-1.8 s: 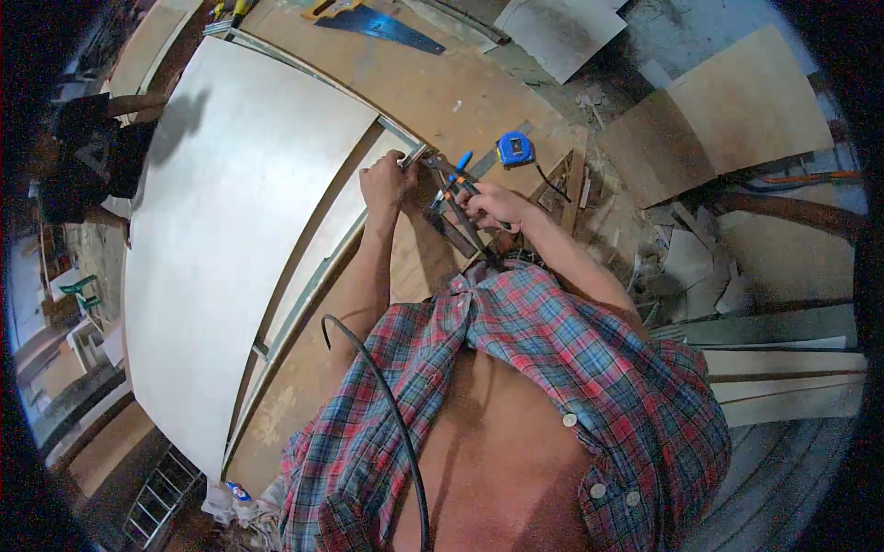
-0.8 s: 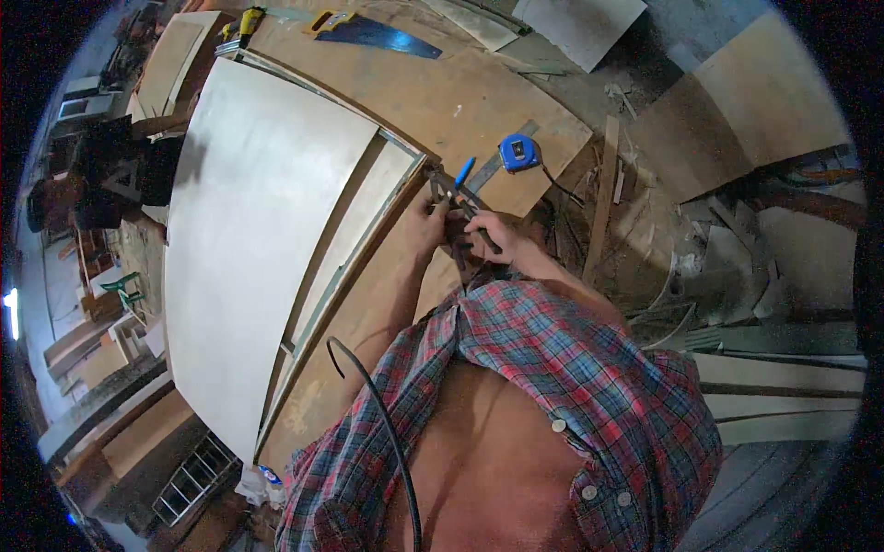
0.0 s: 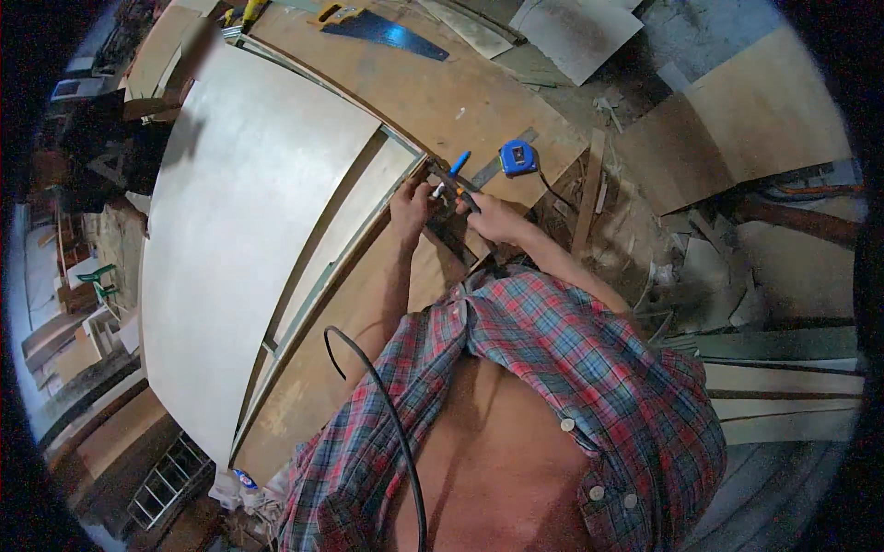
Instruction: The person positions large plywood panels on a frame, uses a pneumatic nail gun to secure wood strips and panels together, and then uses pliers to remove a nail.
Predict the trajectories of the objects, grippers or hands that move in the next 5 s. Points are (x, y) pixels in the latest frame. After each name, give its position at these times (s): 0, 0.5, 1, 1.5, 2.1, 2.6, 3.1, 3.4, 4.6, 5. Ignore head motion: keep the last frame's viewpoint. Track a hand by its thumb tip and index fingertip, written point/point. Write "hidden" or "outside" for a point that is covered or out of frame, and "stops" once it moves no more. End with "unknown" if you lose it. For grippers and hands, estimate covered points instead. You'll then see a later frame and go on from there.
pliers with black and orange handles: (457, 190) (464, 187) (461, 199) (450, 203) (448, 204) (463, 176) (464, 167) (462, 164) (479, 184) (562, 174)
left hand: (429, 181)/(430, 180) (434, 173)/(435, 174) (431, 174)/(435, 175) (436, 190)/(431, 181) (427, 174)/(417, 156) (422, 163)/(415, 147) (423, 167)/(415, 154) (420, 167)/(415, 153) (425, 163)/(416, 154) (432, 171)/(416, 149)
right hand: (472, 216)/(462, 206) (484, 207)/(482, 202) (463, 226)/(472, 222) (439, 228)/(447, 228) (439, 223)/(445, 221) (478, 197)/(494, 193) (498, 173)/(498, 167) (499, 167)/(497, 162) (500, 203)/(514, 195) (571, 201)/(590, 199)

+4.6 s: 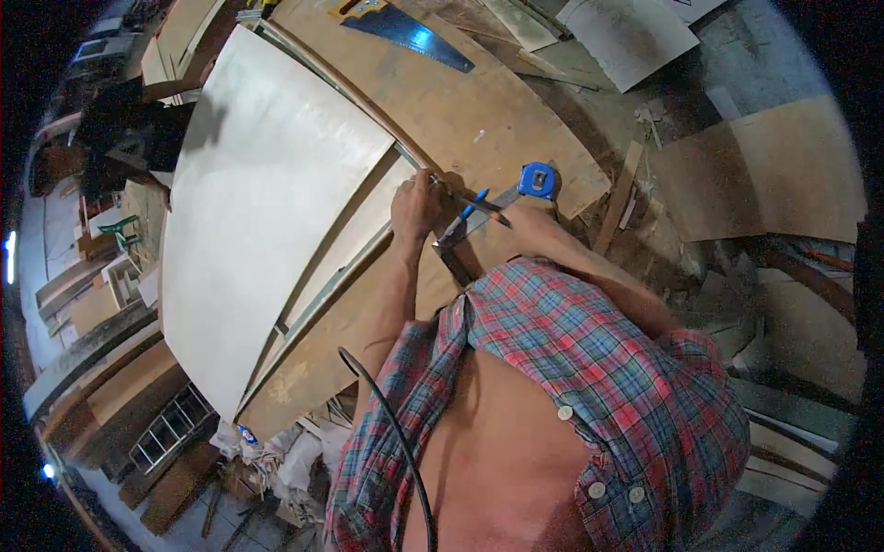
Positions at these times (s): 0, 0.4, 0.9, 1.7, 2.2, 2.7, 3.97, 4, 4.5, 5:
pliers with black and orange handles: (488, 211) (573, 214) (582, 203) (596, 190) (540, 251) (556, 205) (515, 128) (509, 131) (500, 144) hidden
left hand: (436, 183)/(429, 172) (443, 192)/(429, 168) (440, 189)/(417, 164) (470, 228)/(445, 215) (487, 248)/(485, 241) (501, 230)/(494, 222) (453, 189)/(449, 191) (455, 190)/(450, 193) (460, 181)/(446, 189) (417, 197)/(431, 195)
right hand: (506, 233)/(522, 227) (577, 244)/(597, 244) (587, 230)/(607, 226) (600, 216)/(605, 203) (560, 263)/(565, 249) (575, 213)/(577, 201) (539, 125)/(531, 114) (535, 127)/(524, 116) (462, 160)/(454, 165) (425, 185)/(423, 183)

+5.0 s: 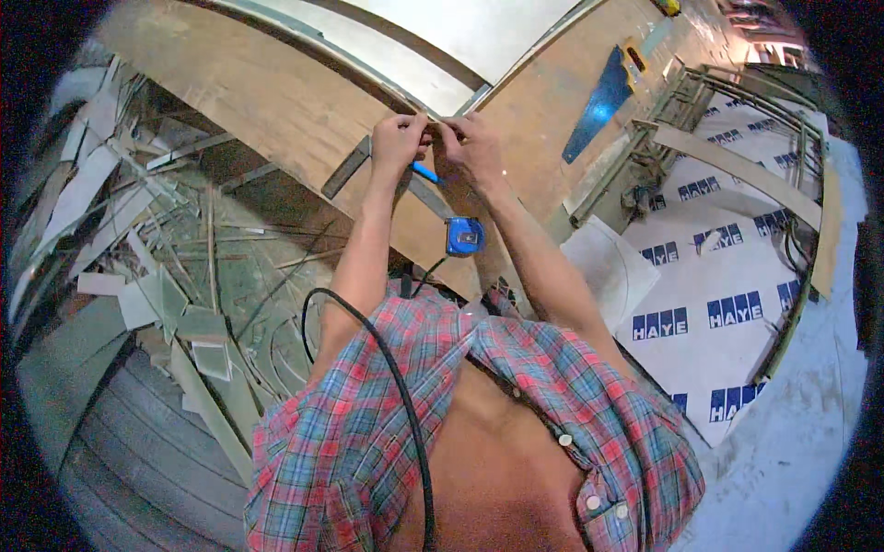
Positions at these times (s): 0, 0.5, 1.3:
right hand: (446, 122)/(446, 118) (444, 126)/(444, 120) (444, 140)/(447, 124)

